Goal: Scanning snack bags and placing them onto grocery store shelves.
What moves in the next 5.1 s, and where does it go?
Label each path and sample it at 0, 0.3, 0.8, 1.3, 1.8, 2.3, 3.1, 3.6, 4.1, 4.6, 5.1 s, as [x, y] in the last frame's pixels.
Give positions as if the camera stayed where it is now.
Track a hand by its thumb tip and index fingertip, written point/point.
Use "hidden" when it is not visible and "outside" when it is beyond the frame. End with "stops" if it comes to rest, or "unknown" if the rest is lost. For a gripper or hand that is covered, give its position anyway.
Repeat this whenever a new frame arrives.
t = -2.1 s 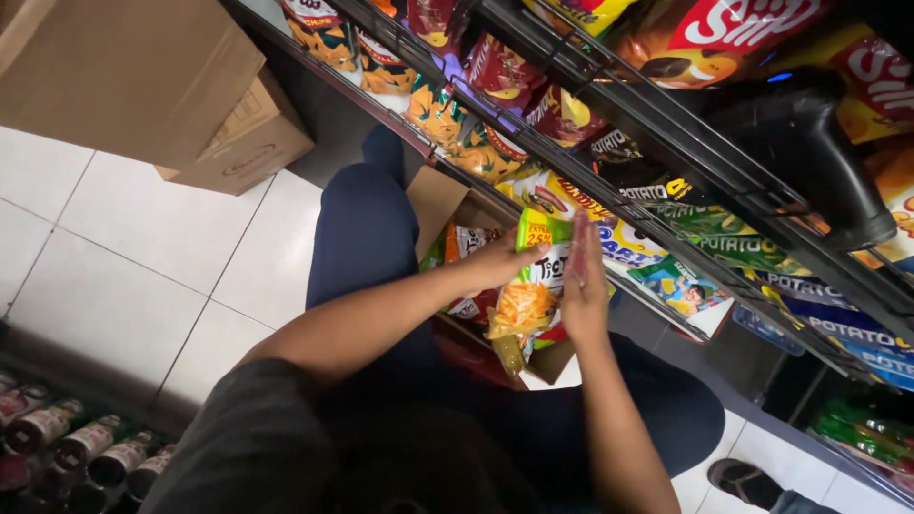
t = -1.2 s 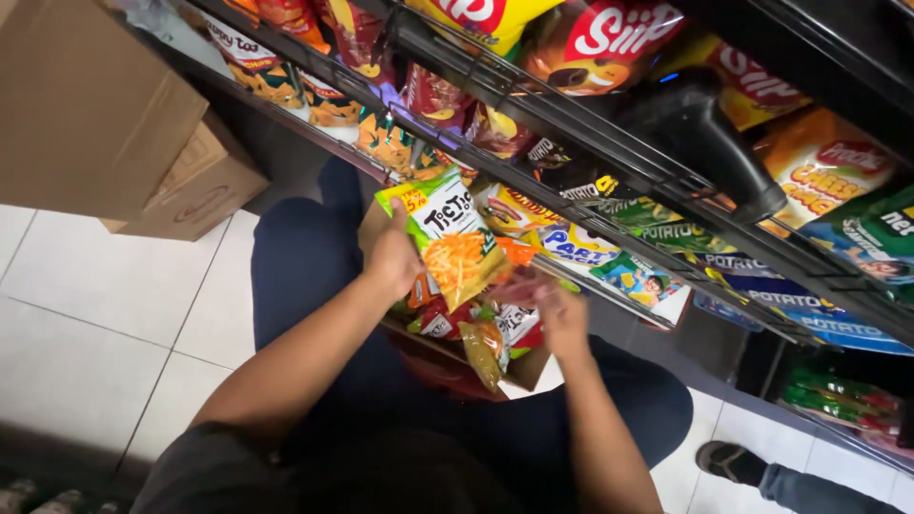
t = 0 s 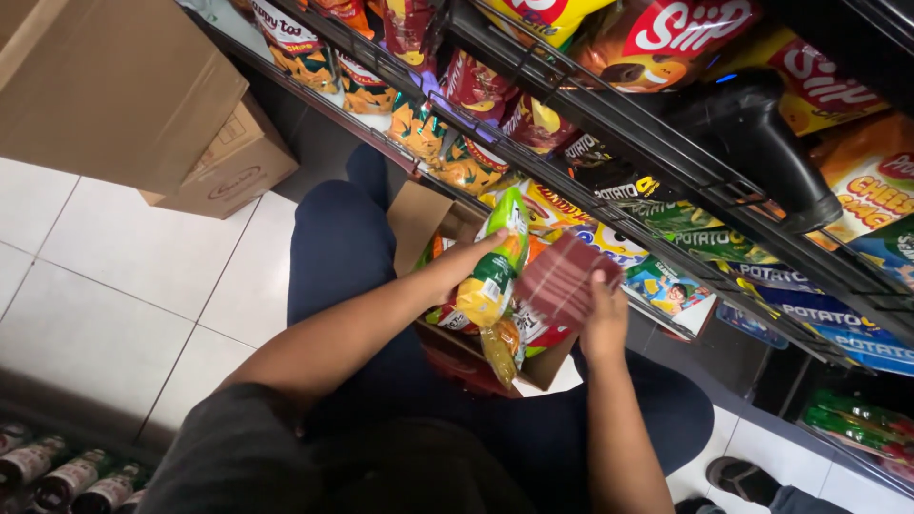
green TicTic snack bag (25% extra): [494, 260] [514, 283] [490, 226] [287, 141] [481, 227] [496, 243] [503, 226] [481, 214] [476, 207] [474, 205] [497, 258]
red plaid cloth: [566, 280] [557, 258] [500, 272] [458, 261] [375, 269] stops
black barcode scanner: [757, 131] [757, 131] [757, 131] [757, 131] [757, 131] [757, 131] [759, 138] [653, 328] [510, 324] [517, 326] [562, 313]
left hand: [506, 236]/[501, 238] [524, 247]/[537, 256] [465, 186]/[502, 202] [184, 141]/[260, 83] [457, 220]/[467, 188] [486, 221]/[492, 211] [497, 236]/[500, 219] [490, 236]/[487, 212] [485, 230]/[477, 203] [483, 228]/[469, 199] [503, 265]/[477, 232]
right hand: [599, 274]/[588, 259] [559, 265]/[567, 227] [493, 311]/[474, 281] [449, 321]/[450, 263] [525, 278]/[510, 248] [514, 291]/[520, 266] [775, 199]/[821, 162] [618, 316]/[640, 309] [495, 357]/[498, 345] [501, 361]/[506, 357] [597, 330]/[573, 295]

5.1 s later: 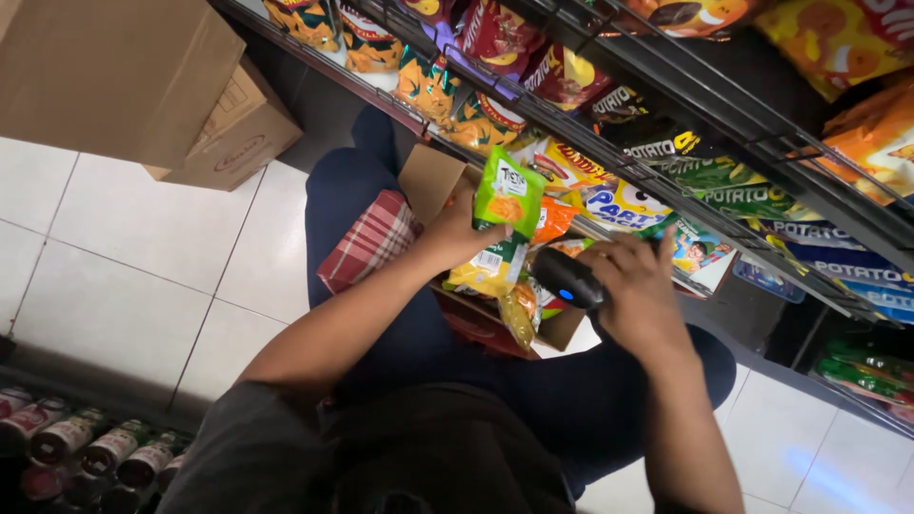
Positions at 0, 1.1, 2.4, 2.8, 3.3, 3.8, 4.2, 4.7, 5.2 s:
green TicTic snack bag (25% extra): [500, 221] [522, 236] [549, 235] [550, 228] outside hidden hidden hidden hidden
black barcode scanner: [570, 280] [659, 211] [866, 8] stops
left hand: [506, 228]/[478, 194] [516, 254]/[501, 217] [513, 286]/[513, 252] [508, 286]/[518, 244] outside unknown
right hand: [607, 295]/[582, 259] [677, 245]/[707, 223] [518, 284]/[560, 242] [556, 279]/[584, 227] [753, 224]/[848, 122] [799, 174]/[887, 86] [789, 161]/[854, 85] [777, 167]/[837, 94] [792, 156]/[842, 82]

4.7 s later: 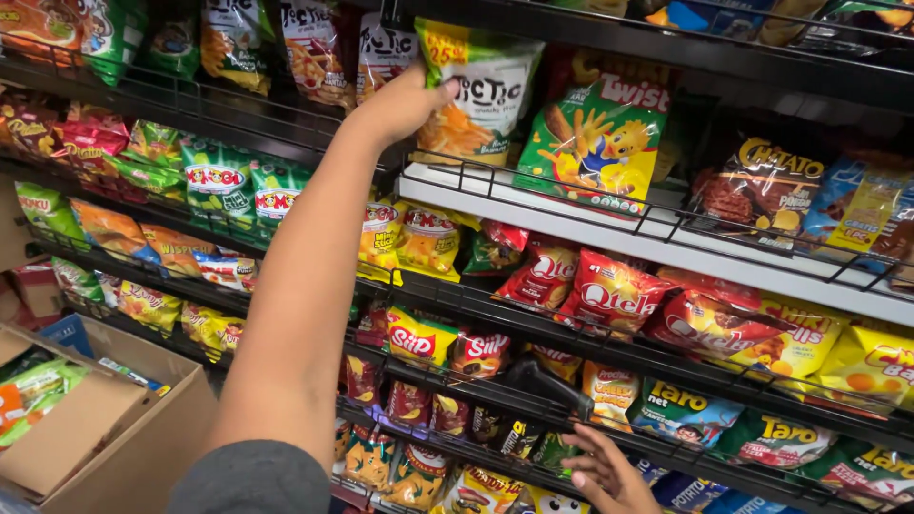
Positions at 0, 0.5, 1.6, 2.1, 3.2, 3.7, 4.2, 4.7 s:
left hand: [458, 86]/[444, 52] [458, 63]/[437, 73] [474, 141]/[444, 84] [471, 123]/[444, 93] outside outside outside outside
right hand: [577, 476]/[580, 429] [580, 467]/[581, 423] [588, 468]/[589, 424] [582, 477]/[580, 436] outside outside outside outside

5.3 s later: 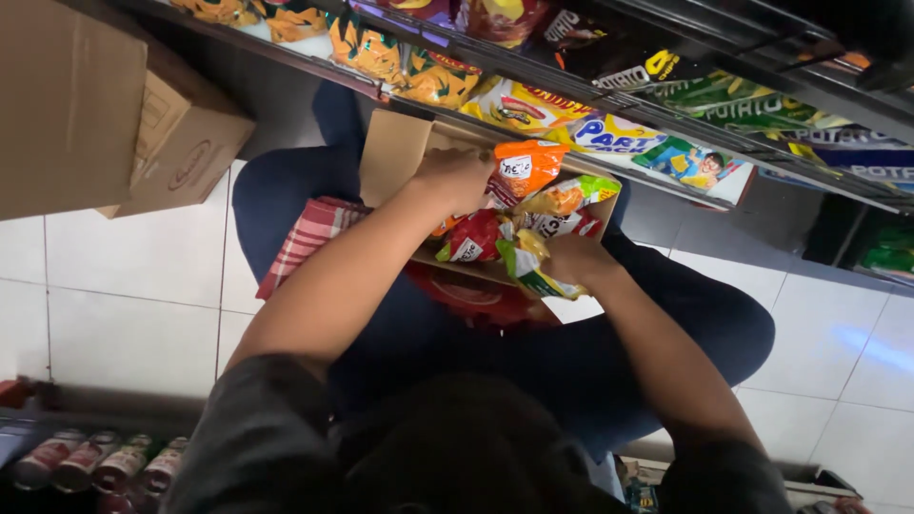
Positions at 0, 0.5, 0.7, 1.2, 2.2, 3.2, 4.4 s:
green TicTic snack bag (10% extra): [568, 196] [568, 196] [568, 196] [564, 202] [562, 176] [555, 183] [559, 183]
yellow-bottomed green snack bag: [534, 263] [535, 244] [512, 260] [505, 274] stops
left hand: [488, 204]/[483, 170] [492, 210]/[486, 175] [491, 213]/[485, 179] [489, 213]/[480, 185] [527, 171]/[525, 137] [522, 165]/[526, 144] [478, 111]/[508, 123]
right hand: [546, 269]/[551, 259] [542, 246]/[540, 218] [533, 254]/[541, 240] [541, 230]/[546, 208] [638, 181]/[647, 164] [600, 194]/[600, 169] [646, 173]/[626, 195]

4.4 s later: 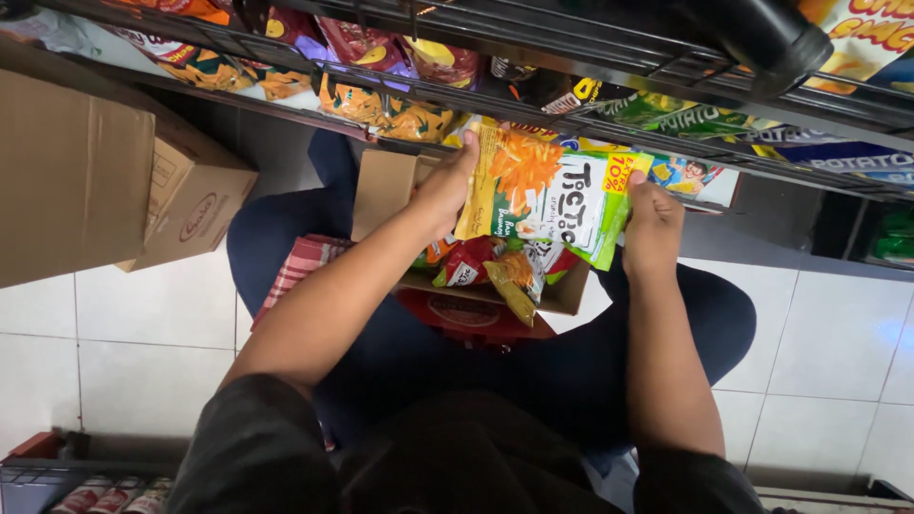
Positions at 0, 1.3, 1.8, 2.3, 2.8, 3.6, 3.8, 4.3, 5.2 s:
green TicTic snack bag (10% extra): [550, 194] [549, 175] [554, 188] [561, 196] [524, 249] [212, 210] [310, 212] [495, 248] [534, 267]
red plaid cloth: [300, 273] [300, 273] [300, 273] [300, 273] [300, 273] [345, 303] [378, 306] [592, 226] [546, 202]
left hand: [469, 134]/[500, 142] [483, 158]/[484, 178] [486, 174]/[488, 198] [486, 193]/[483, 206] [451, 284]/[424, 145] [182, 210]/[195, 152] [265, 197]/[279, 152] [459, 205]/[481, 209] [506, 217]/[526, 229]
right hand: [638, 177]/[621, 200] [616, 191]/[598, 210] [627, 195]/[617, 210] [635, 196]/[627, 202] [608, 231]/[596, 216] [355, 278]/[366, 228] [393, 272]/[388, 239] [597, 235]/[589, 223] [529, 243]/[538, 192]

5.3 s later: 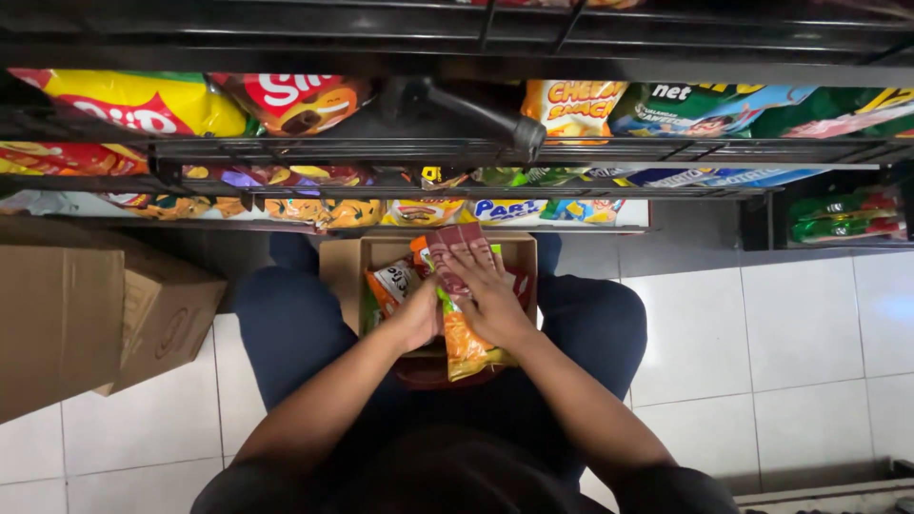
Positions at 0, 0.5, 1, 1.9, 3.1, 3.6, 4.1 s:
green TicTic snack bag (10% extra): [471, 311] [418, 267] [422, 288] [438, 288] [385, 286] [114, 325] [379, 274]
red plaid cloth: [463, 256] [439, 303] [492, 288] [513, 258] [411, 354] [308, 312] [236, 355]
left hand: [443, 270]/[468, 276] [372, 251]/[410, 246] [358, 260]/[399, 250] [409, 276]/[443, 278] [334, 254]/[390, 244] outside/[60, 282] [348, 282]/[355, 251]
right hand: [455, 299]/[447, 258] [466, 347]/[438, 324] [504, 273]/[494, 272] [515, 299]/[512, 266] [451, 382]/[424, 370] [344, 351]/[335, 318] [424, 301]/[415, 281]

